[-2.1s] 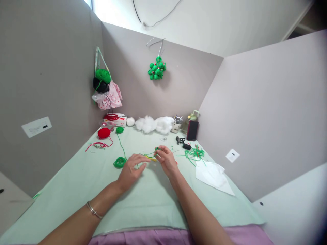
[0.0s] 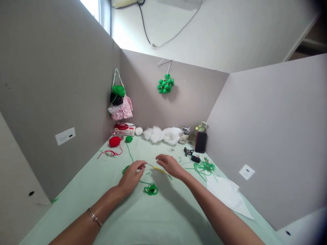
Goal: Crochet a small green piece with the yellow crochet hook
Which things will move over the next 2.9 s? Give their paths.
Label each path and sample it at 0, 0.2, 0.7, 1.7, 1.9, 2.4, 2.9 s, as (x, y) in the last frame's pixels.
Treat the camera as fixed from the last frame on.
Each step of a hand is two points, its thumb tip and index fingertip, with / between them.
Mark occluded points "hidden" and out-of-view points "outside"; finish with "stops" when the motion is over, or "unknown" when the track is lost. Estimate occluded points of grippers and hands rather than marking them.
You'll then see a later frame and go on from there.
clump of white stuffing: (153, 135) (153, 135) (148, 133) (137, 129) (138, 133) (144, 149) (130, 148)
left hand: (145, 168)/(148, 165) (143, 156)/(142, 153) (152, 148)/(151, 149) (132, 129)/(132, 130) unknown
right hand: (155, 162)/(156, 159) (158, 149)/(158, 145) unknown

